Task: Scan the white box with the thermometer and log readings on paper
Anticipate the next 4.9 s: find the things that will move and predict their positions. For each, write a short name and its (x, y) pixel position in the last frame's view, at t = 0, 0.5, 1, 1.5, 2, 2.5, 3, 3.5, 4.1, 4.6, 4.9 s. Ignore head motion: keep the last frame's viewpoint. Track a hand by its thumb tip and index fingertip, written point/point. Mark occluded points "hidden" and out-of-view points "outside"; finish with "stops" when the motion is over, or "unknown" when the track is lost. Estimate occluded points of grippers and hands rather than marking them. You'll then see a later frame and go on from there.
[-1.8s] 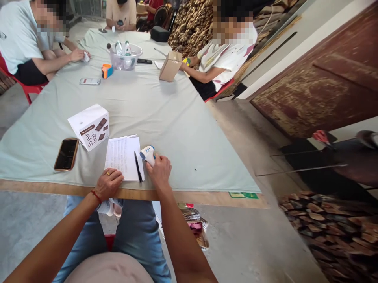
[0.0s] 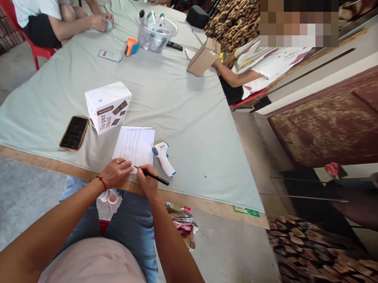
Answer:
white and blue infrared thermometer: (163, 157) (163, 157) (163, 157) (163, 157) (163, 157) (163, 157) (163, 157) (163, 157) (163, 157) (159, 152) (158, 151)
black pen: (152, 175) (152, 175) (152, 176) (152, 176) (152, 176) (153, 176) (152, 176) (153, 176) (145, 168) (142, 165) (142, 165)
left hand: (129, 172)/(132, 170) (129, 171)/(132, 170) (128, 171)/(132, 170) (128, 171)/(132, 170) (128, 171)/(132, 170) (128, 171)/(132, 170) (128, 171)/(132, 170) (129, 171)/(132, 170) (128, 173)/(127, 174) (103, 129)/(87, 118) (105, 124)/(94, 115)
right hand: (140, 169)/(139, 171) (139, 168)/(138, 171) (139, 168)/(139, 171) (140, 169)/(139, 172) (140, 169)/(139, 172) (141, 169)/(140, 172) (141, 169)/(140, 172) (142, 169)/(141, 172) (149, 164)/(143, 154) (158, 162)/(163, 153) (156, 159)/(162, 152)

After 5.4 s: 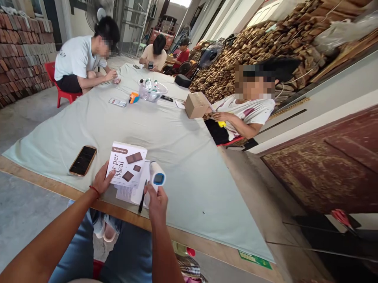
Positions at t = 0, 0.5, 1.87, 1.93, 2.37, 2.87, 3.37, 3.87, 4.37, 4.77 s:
white Super Meal box: (127, 164) (127, 165) (126, 162) (125, 161) (126, 157) (115, 136) (120, 141) stops
white and blue infrared thermometer: (157, 175) (135, 167) (154, 177) (159, 181) (177, 191) (168, 188) (160, 183) (161, 190) stops
black pen: (142, 198) (142, 198) (142, 198) (142, 198) (142, 198) (142, 198) (142, 198) (146, 193) (153, 203) (154, 208)
left hand: (115, 170)/(114, 162) (113, 171)/(114, 162) (114, 169)/(113, 162) (114, 168)/(113, 162) (116, 164)/(111, 158) (111, 152)/(101, 144) (128, 196)/(127, 198) (128, 197)/(130, 196) stops
right hand: (149, 183)/(146, 187) (131, 173)/(128, 178) (145, 184)/(141, 188) (151, 187)/(147, 191) (168, 196)/(162, 199) (161, 196)/(162, 191) (158, 192)/(162, 186) (146, 191)/(144, 182) (149, 193)/(143, 186) (140, 198)/(139, 200)

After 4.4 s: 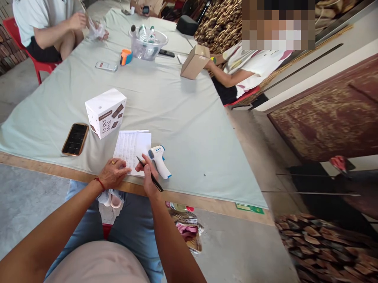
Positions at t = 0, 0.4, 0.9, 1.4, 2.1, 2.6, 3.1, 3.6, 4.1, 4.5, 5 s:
black pen: (150, 174) (151, 179) (148, 177) (148, 178) (149, 178) (151, 179) (150, 178) (150, 179) (150, 178) (151, 177) (138, 166)
left hand: (126, 172)/(130, 171) (127, 173)/(131, 171) (126, 173)/(131, 171) (126, 173)/(130, 171) (126, 173)/(130, 171) (126, 173)/(130, 171) (126, 173)/(131, 171) (126, 173)/(131, 171) (126, 173)/(131, 171) (126, 172)/(129, 173) (120, 167)/(119, 171)
right hand: (146, 165)/(139, 159) (138, 171)/(137, 173) (136, 171)/(136, 174) (137, 172)/(136, 175) (137, 172)/(137, 175) (139, 172)/(138, 174) (138, 172)/(137, 174) (139, 172)/(138, 174) (139, 172)/(138, 175) (146, 165)/(143, 160) (138, 167)/(138, 156)

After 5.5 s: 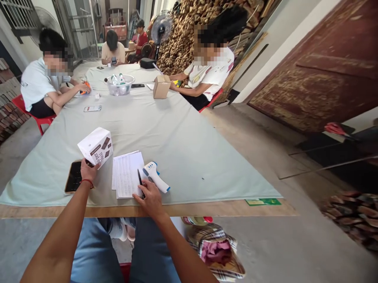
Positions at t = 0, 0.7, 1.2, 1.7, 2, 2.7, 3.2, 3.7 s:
white Super Meal box: (96, 147) (112, 164) (112, 167) (112, 168) (113, 167) (112, 167) (112, 164) (112, 163)
white and blue infrared thermometer: (155, 175) (155, 175) (153, 176) (121, 164) (121, 163) (121, 165) (154, 177) (164, 178)
left hand: (100, 163)/(89, 157) (103, 175)/(104, 169) (106, 178)/(105, 171) (106, 178)/(107, 172) (106, 178)/(107, 172) (106, 178)/(106, 170) (105, 176)/(105, 169) (105, 175)/(104, 168)
right hand: (136, 192)/(137, 187) (134, 194)/(138, 187) (155, 182)/(157, 175) (117, 172)/(119, 176) (118, 171)/(120, 176) (119, 174)/(120, 177) (152, 186)/(151, 182) (162, 188)/(162, 183)

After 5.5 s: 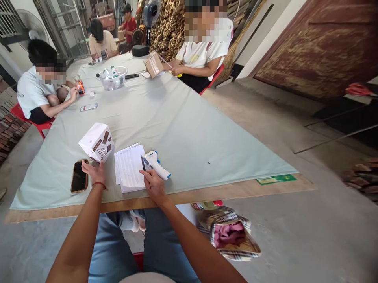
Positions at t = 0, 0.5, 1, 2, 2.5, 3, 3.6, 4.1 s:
black pen: (144, 166) (153, 180) (152, 188) (150, 191) (164, 189) (160, 189) stops
left hand: (103, 160)/(83, 159) (138, 198)/(140, 191) (142, 201)/(143, 192) (169, 209)/(175, 205) (142, 199)/(143, 194) stops
right hand: (145, 177)/(138, 171) (147, 179)/(145, 175) (148, 186)/(140, 177) (150, 194)/(150, 188) (147, 187)/(145, 187) (144, 189)/(144, 190) stops

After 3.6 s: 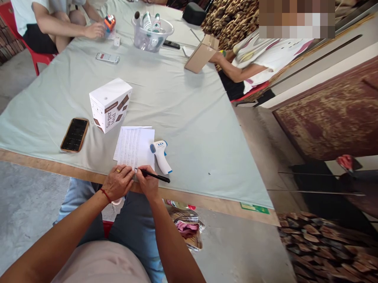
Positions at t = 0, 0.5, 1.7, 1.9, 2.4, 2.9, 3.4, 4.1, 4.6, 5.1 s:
white Super Meal box: (110, 105) (110, 105) (110, 105) (110, 105) (110, 105) (110, 105) (104, 101) (118, 126) (117, 129) (117, 129)
white and blue infrared thermometer: (161, 156) (161, 156) (161, 156) (161, 156) (161, 156) (161, 156) (161, 156) (161, 156) (153, 144) (123, 151)
black pen: (154, 175) (153, 175) (154, 175) (156, 175) (158, 176) (144, 160) (140, 157) stops
left hand: (132, 179)/(135, 173) (132, 179)/(136, 172) (132, 179)/(137, 172) (132, 179)/(137, 172) (132, 179)/(136, 173) (128, 179)/(133, 175) (105, 125)/(87, 112) (106, 136)/(105, 128) (108, 139)/(106, 129) (107, 140)/(106, 130)
right hand: (138, 170)/(138, 171) (139, 169)/(138, 171) (140, 170)/(139, 171) (141, 170)/(140, 171) (144, 169)/(142, 170) (151, 155)/(142, 146) (129, 166)/(129, 158) (132, 166)/(132, 159) (149, 154)/(151, 145) (118, 157)/(119, 159)

